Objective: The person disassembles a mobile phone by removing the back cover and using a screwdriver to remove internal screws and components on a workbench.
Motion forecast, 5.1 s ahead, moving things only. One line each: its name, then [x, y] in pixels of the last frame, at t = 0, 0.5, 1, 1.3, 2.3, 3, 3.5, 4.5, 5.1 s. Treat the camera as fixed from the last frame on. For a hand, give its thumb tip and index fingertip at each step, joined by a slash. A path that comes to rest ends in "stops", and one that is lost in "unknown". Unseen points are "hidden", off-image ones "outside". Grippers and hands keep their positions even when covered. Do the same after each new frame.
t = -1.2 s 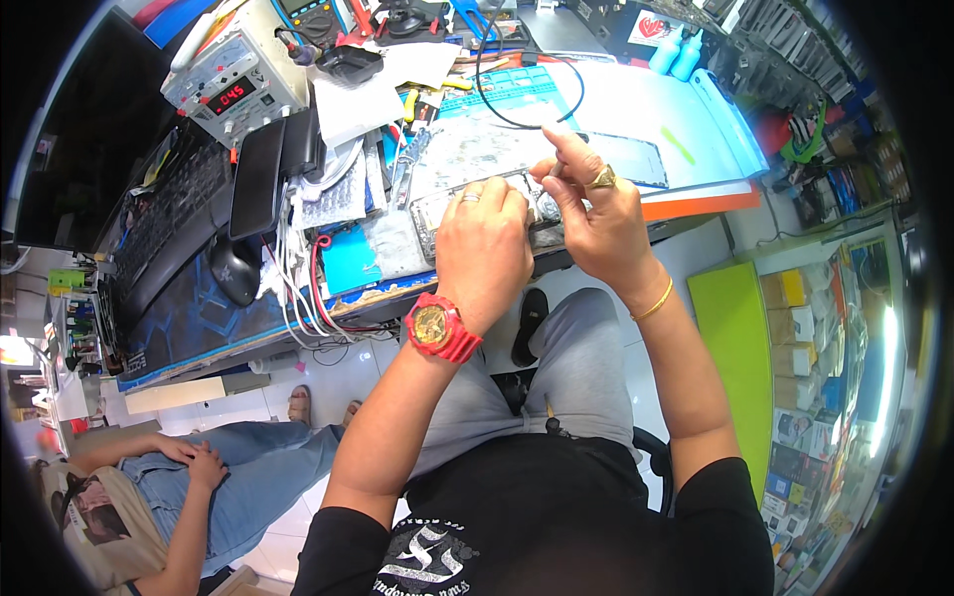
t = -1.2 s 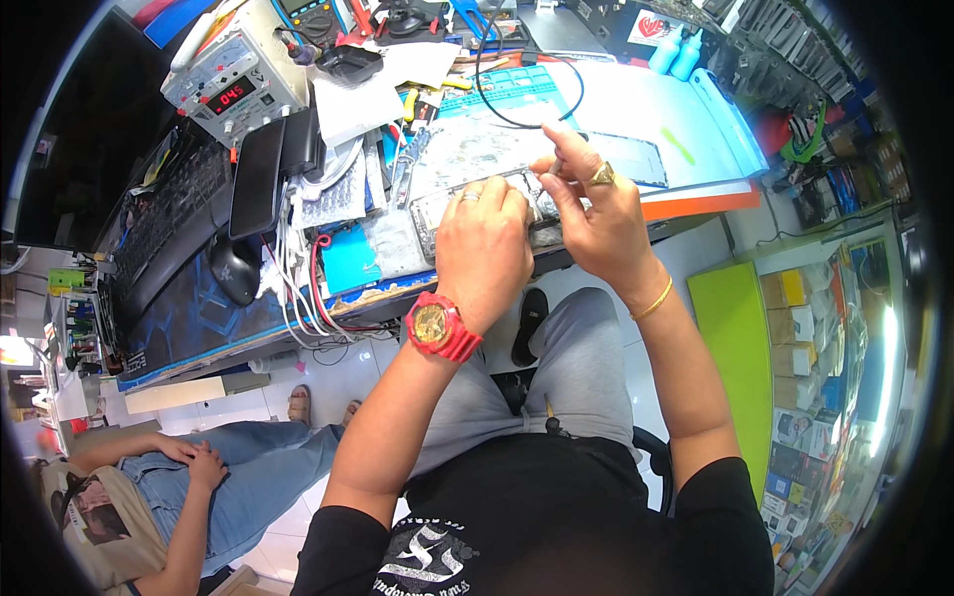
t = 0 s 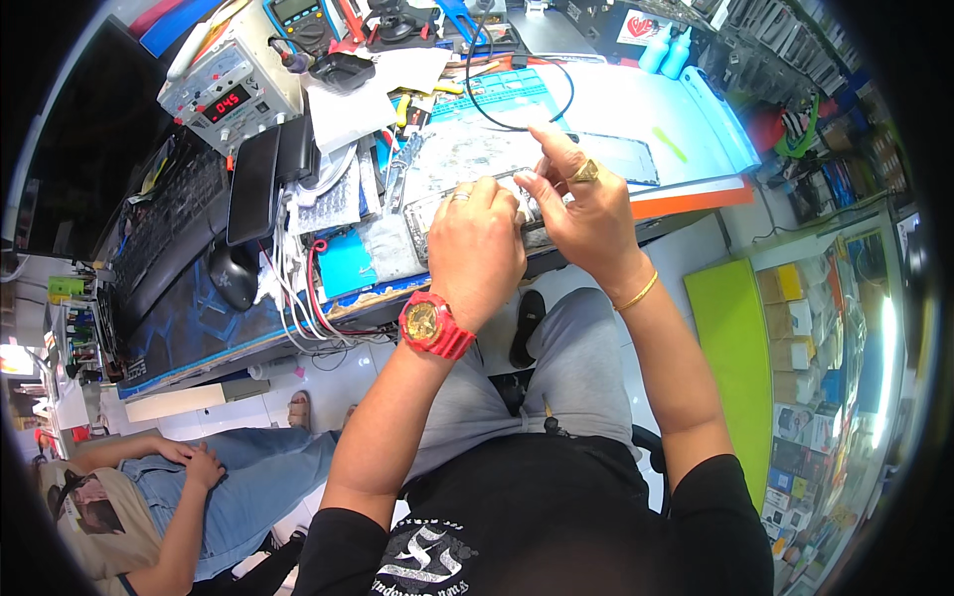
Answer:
small precision screwdriver: [541, 168] [562, 164] [539, 177] [536, 179] [566, 161] [559, 165] [548, 170] [554, 148] [560, 151]
left hand: [512, 221]/[510, 217] [518, 203]/[507, 202] [514, 204]/[501, 200] [516, 204]/[502, 201] [515, 207]/[508, 205] [519, 212]/[511, 209] [518, 212]/[510, 210] [518, 211]/[512, 210] [508, 192]/[503, 193]
right hand: [532, 178]/[528, 125] [553, 172]/[558, 136] [549, 182]/[566, 164] [544, 179]/[548, 169] [567, 165]/[579, 156] [561, 168]/[569, 161] [554, 167]/[553, 152] [534, 164]/[546, 132] [546, 151]/[561, 123]

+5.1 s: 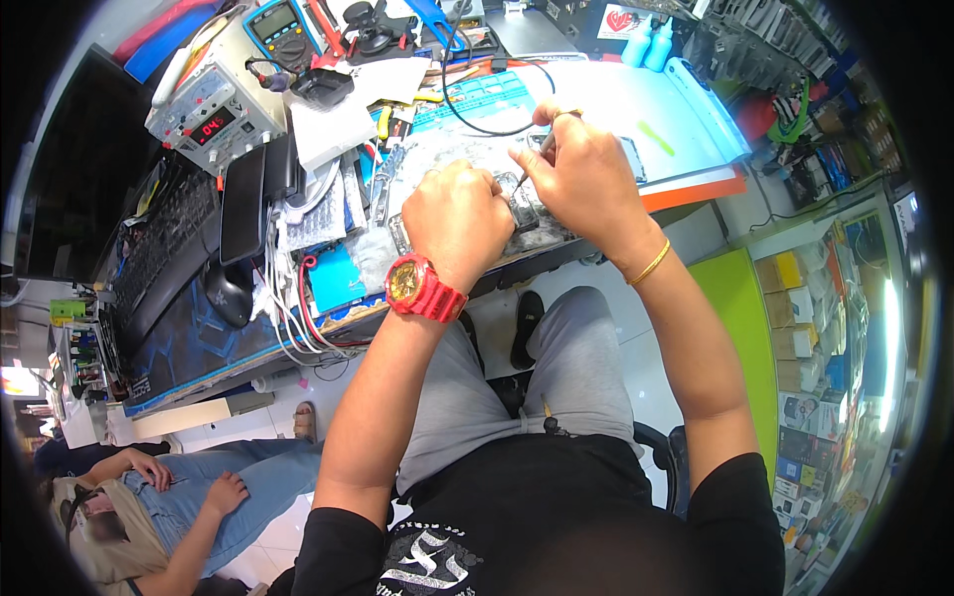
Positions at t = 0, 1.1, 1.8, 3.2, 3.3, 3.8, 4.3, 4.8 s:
small precision screwdriver: [541, 153] [541, 160] [555, 158] [565, 172] [558, 169] [547, 168] [555, 161] [554, 162]
left hand: [492, 198]/[487, 199] [499, 195]/[487, 198] [492, 199]/[487, 200] [476, 181]/[477, 175] [456, 174]/[457, 169] [472, 174]/[473, 162] outside outside
right hand: [527, 155]/[541, 125] [518, 171]/[531, 132] [537, 167]/[554, 131] [550, 181]/[557, 147] [548, 178]/[548, 153] [534, 173]/[544, 148] [536, 170]/[543, 132] [537, 169]/[547, 138]

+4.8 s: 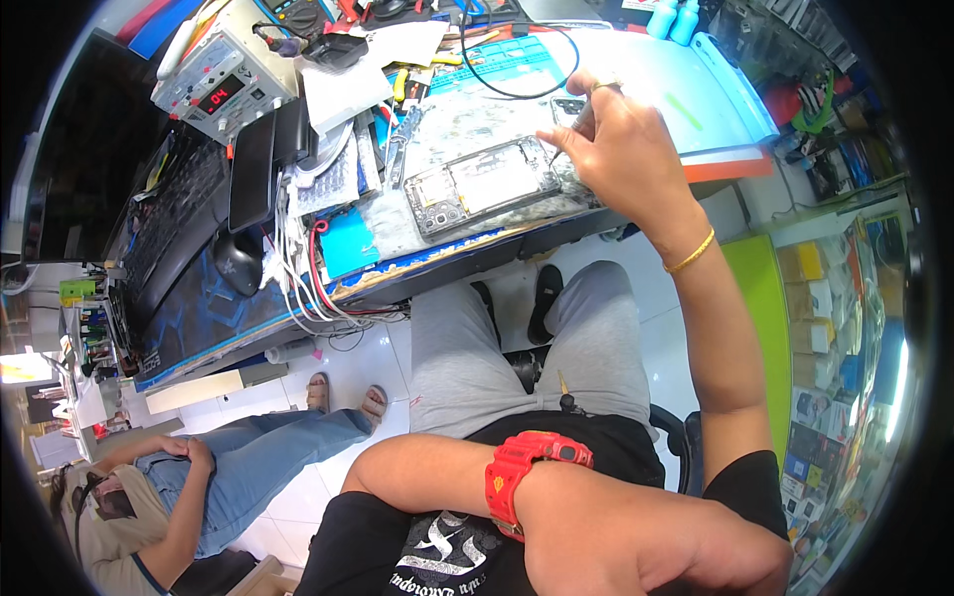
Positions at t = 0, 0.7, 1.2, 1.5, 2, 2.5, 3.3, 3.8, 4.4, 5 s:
left hand: outside [523, 194]/[520, 171] [534, 181]/[528, 161] [534, 180]/[527, 159] [559, 230]/[531, 183] [557, 225]/[529, 184] [534, 176]/[525, 173] [535, 171]/[521, 171] stops
right hand: [559, 133]/[570, 101] [550, 135]/[555, 99] [555, 132]/[557, 94] [557, 131]/[562, 91] [546, 139]/[549, 100] [558, 134]/[559, 94] [567, 136]/[565, 101] [570, 141]/[567, 97] [550, 134]/[550, 99] [554, 131]/[550, 92]

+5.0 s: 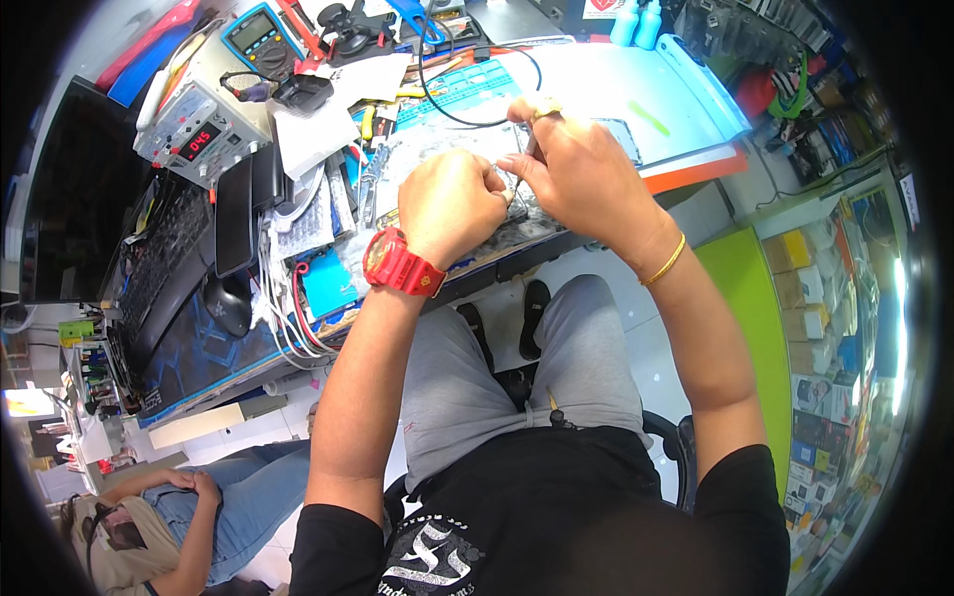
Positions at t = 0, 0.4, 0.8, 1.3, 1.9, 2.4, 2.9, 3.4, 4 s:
left hand: [500, 196]/[488, 195] [502, 199]/[487, 195] [503, 200]/[490, 197] [503, 201]/[491, 199] [497, 195]/[490, 188] [494, 190]/[494, 174] [498, 210]/[489, 202] [524, 242]/[503, 208] [526, 241]/[503, 207]
right hand: [517, 158]/[510, 119] [523, 161]/[514, 122] [531, 150]/[520, 112] [523, 144]/[528, 111] [505, 144]/[511, 112] [512, 143]/[511, 107] [498, 150]/[498, 111] [514, 144]/[514, 110] [508, 147]/[508, 105]

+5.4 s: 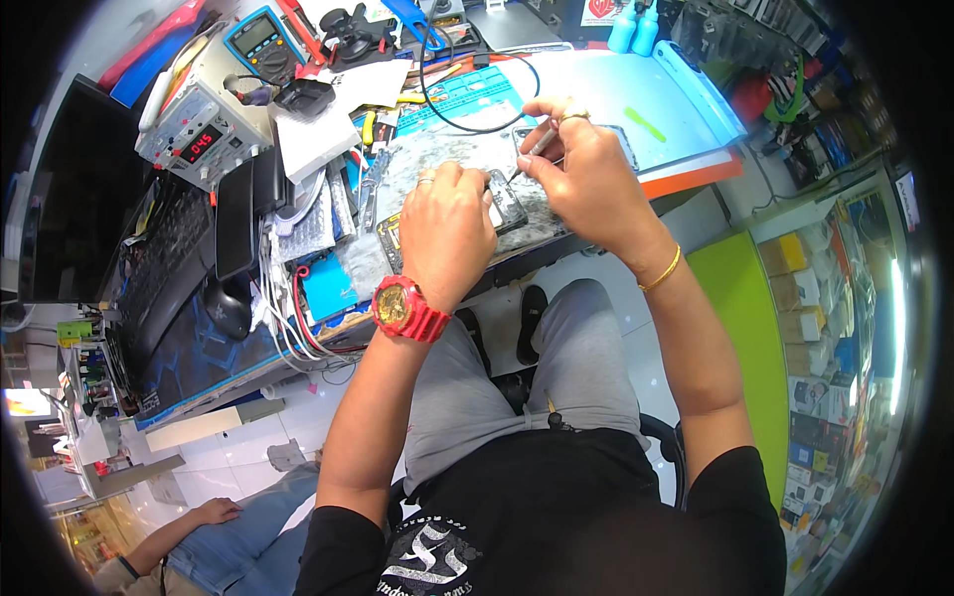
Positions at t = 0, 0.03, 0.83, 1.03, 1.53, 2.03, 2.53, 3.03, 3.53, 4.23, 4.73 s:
small precision screwdriver: [540, 146] [542, 144] [522, 133] [521, 130] [514, 131] [516, 129] [510, 130] [513, 126] stops
left hand: [485, 197]/[481, 185] [486, 198]/[482, 186] [488, 210]/[483, 207] [489, 210]/[483, 207] [484, 213]/[481, 211] [489, 208]/[481, 210] [489, 208]/[482, 210] [490, 206]/[480, 211] [488, 207]/[480, 210] [490, 207]/[481, 208] [488, 203]/[480, 194]
right hand: [529, 157]/[526, 115] [530, 156]/[528, 114] [508, 142]/[509, 109] [505, 137]/[511, 105] [499, 142]/[496, 106] [496, 139]/[503, 101] [492, 137]/[496, 110] [497, 137]/[498, 102] [500, 134]/[503, 106] [500, 139]/[500, 106] [503, 141]/[506, 99]

